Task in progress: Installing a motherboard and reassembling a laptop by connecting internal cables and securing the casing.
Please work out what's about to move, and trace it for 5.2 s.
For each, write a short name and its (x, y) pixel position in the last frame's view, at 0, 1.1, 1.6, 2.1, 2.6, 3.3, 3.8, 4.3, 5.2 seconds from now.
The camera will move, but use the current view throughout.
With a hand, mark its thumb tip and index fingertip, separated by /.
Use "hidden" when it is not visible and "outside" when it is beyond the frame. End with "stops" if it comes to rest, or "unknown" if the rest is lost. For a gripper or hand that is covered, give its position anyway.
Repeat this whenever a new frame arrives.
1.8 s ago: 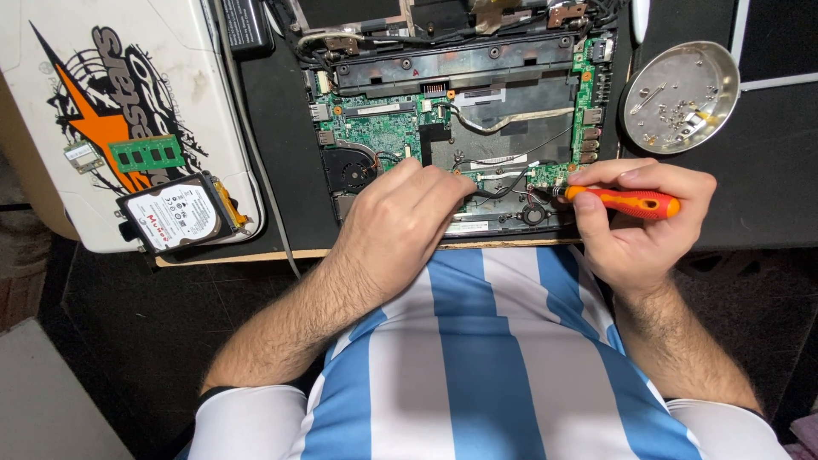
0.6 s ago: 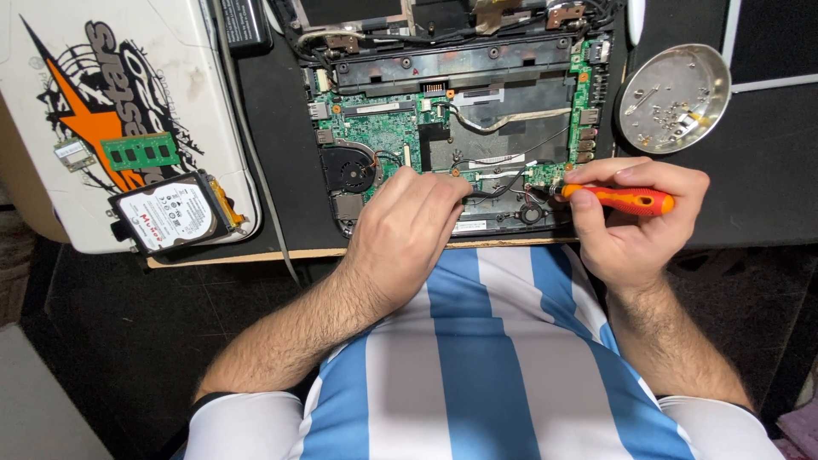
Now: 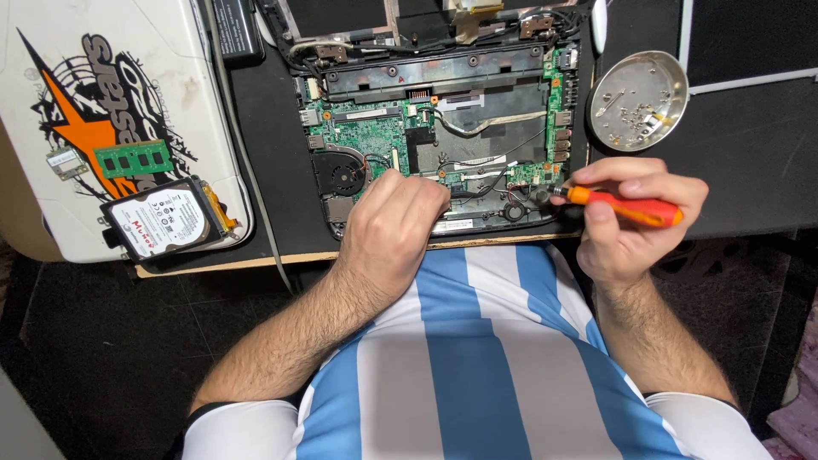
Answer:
red and orange screwdriver: (611, 204) (582, 180) (591, 160) stops
left hand: (425, 192)/(441, 205) (367, 240)/(349, 248) (415, 235)/(389, 195) (385, 237)/(370, 236) (324, 240)/(329, 255) (182, 255)/(148, 227) (175, 256)/(153, 225) (181, 240)/(191, 244) (93, 291)/(114, 292)
right hand: (600, 202)/(637, 189) (569, 214)/(575, 198) (500, 241)/(505, 238) (436, 201)/(438, 189) (444, 188)/(448, 182) (446, 186)/(450, 181) (443, 189)/(443, 188) (439, 189)/(440, 189) (488, 174)/(491, 185)

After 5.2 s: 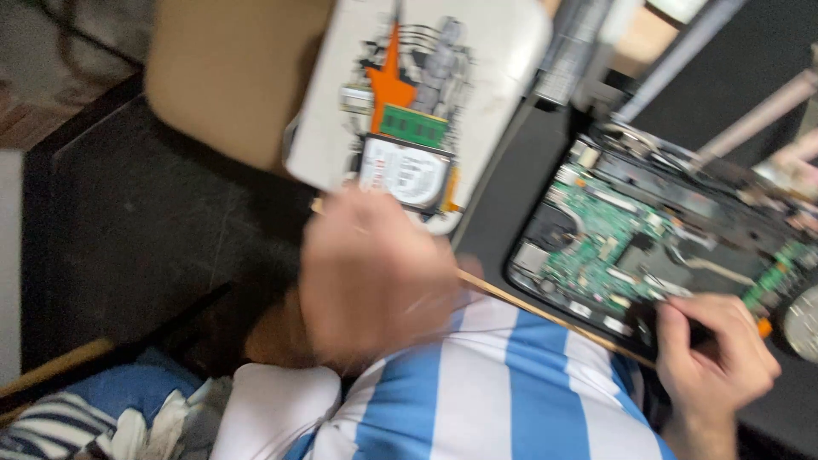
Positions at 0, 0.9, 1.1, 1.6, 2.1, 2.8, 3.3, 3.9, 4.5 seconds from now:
red and orange screwdriver: (764, 327) (764, 327) (764, 327) (764, 327) (764, 327) (764, 327) (764, 327) (754, 332) (743, 338)
small wireless card with white label: (357, 98) (559, 264) (605, 301) (659, 295) (659, 259) (651, 258) (643, 259) stops
left hand: (387, 232)/(405, 243) (483, 185)/(490, 181) (600, 301)/(606, 288) (630, 297)/(636, 270) (627, 274)/(631, 251) (627, 275)/(627, 251) (625, 281)/(633, 259) (626, 294)/(639, 263) (640, 308)/(655, 272)
right hand: (675, 296)/(673, 306) (637, 314)/(649, 316) (613, 336)/(624, 322) (667, 311)/(672, 308) (665, 268)/(672, 280) (657, 265)/(685, 292) (658, 269)/(665, 282) (712, 312)/(715, 323) (732, 373)/(756, 365)

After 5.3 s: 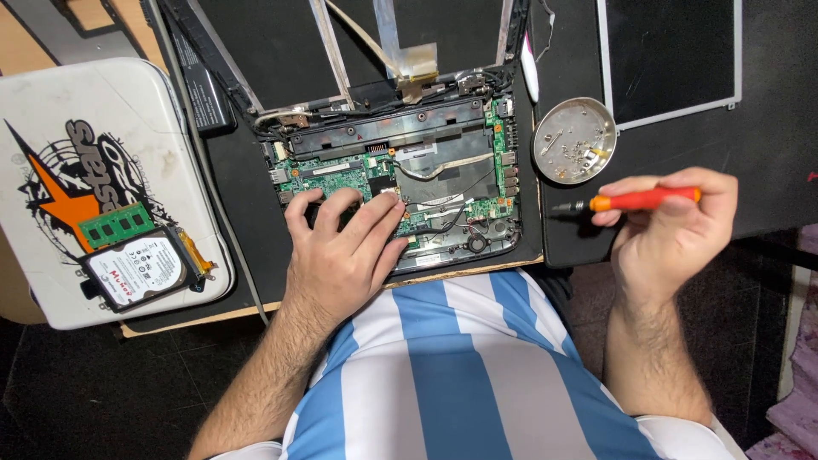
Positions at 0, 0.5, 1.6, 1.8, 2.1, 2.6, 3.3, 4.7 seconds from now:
red and orange screwdriver: (624, 202) (610, 188) (530, 195) (437, 170) (433, 169) (435, 178) (436, 184) (426, 174)
left hand: (407, 231)/(399, 206) (407, 230)/(398, 207) (394, 225)/(375, 204) (395, 216)/(374, 203) (396, 213)/(374, 203) (379, 213)/(378, 207) (380, 211)/(378, 209) (412, 230)/(390, 206)
right hand: (672, 194)/(675, 181) (593, 175)/(638, 183) (506, 190)/(558, 178) (419, 178)/(448, 149) (418, 174)/(442, 143) (413, 185)/(446, 155) (412, 192)/(443, 165) (409, 178)/(427, 152)

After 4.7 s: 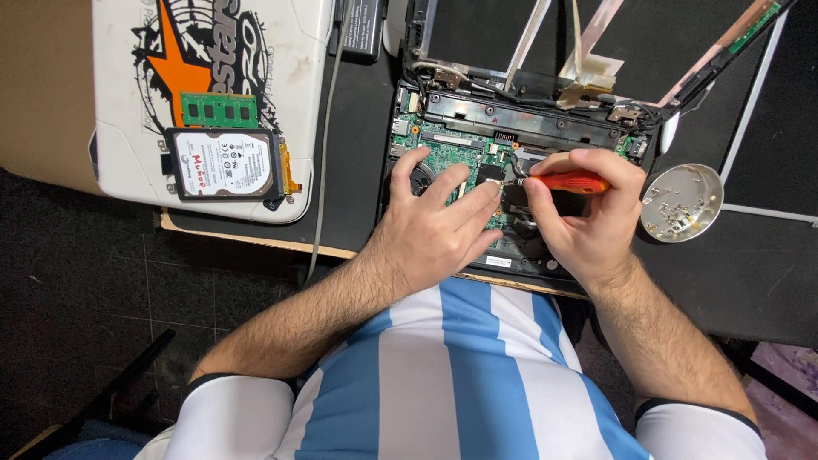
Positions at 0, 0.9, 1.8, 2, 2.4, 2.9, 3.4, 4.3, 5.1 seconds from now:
red and orange screwdriver: (557, 181) (538, 185) (533, 182) (537, 181) (527, 192) (531, 192) (533, 188) (530, 192) (653, 294)
left hand: (498, 228)/(492, 198) (498, 226)/(494, 196) (496, 230)/(489, 200) (496, 230)/(488, 201) (496, 232)/(484, 202) (495, 232)/(486, 202) (497, 232)/(492, 200) (495, 232)/(484, 205) (515, 245)/(511, 189)
right hand: (530, 179)/(577, 162) (535, 188)/(561, 178) (521, 187)/(558, 172) (520, 179)/(565, 176) (515, 187)/(549, 190) (514, 187)/(550, 190) (515, 194)/(556, 191) (512, 189)/(551, 194) (627, 296)/(647, 309)

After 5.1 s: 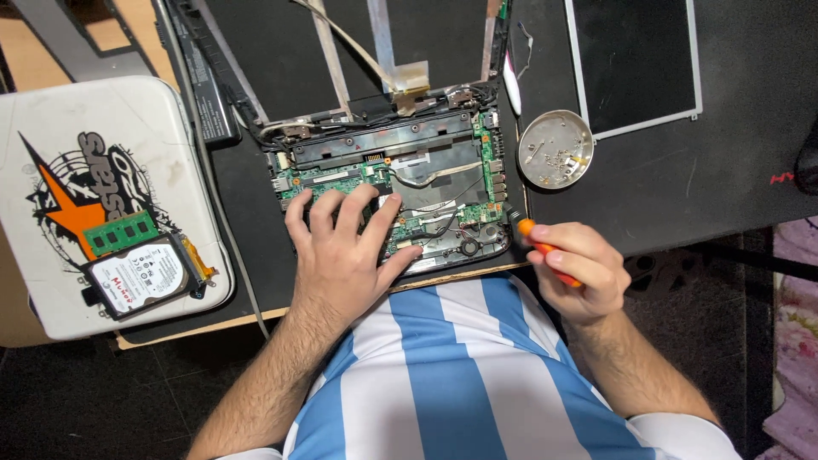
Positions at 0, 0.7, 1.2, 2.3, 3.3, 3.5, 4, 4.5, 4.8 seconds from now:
red and orange screwdriver: (539, 244) (530, 222) (521, 195) hidden hidden hidden hidden hidden hidden
left hand: (418, 247)/(395, 199) (410, 253)/(386, 223) (396, 241)/(378, 227) (398, 229)/(378, 215) (388, 204)/(378, 212) (383, 199)/(377, 209) (381, 198)/(377, 206) (387, 207)/(376, 205) (397, 225)/(380, 214)
right hand: (526, 253)/(544, 259) (525, 255)/(524, 238) (489, 229)/(486, 226) (420, 201)/(434, 206) (417, 197)/(429, 197) (416, 197)/(427, 197) (404, 200)/(405, 194) (406, 191)/(412, 190) (404, 193)/(411, 190)

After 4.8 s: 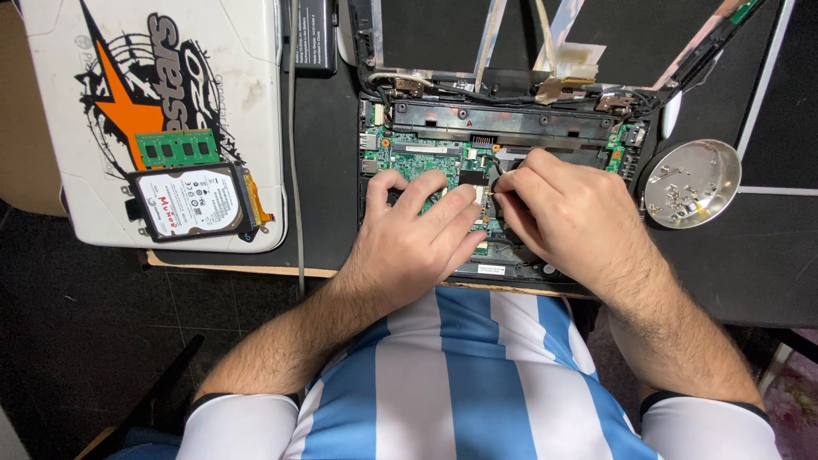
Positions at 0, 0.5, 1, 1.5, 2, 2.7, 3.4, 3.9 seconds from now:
left hand: (483, 223)/(471, 206) (486, 223)/(471, 209) (492, 230)/(480, 203) (493, 234)/(483, 197) (500, 239)/(480, 197) (501, 249)/(481, 199) stops

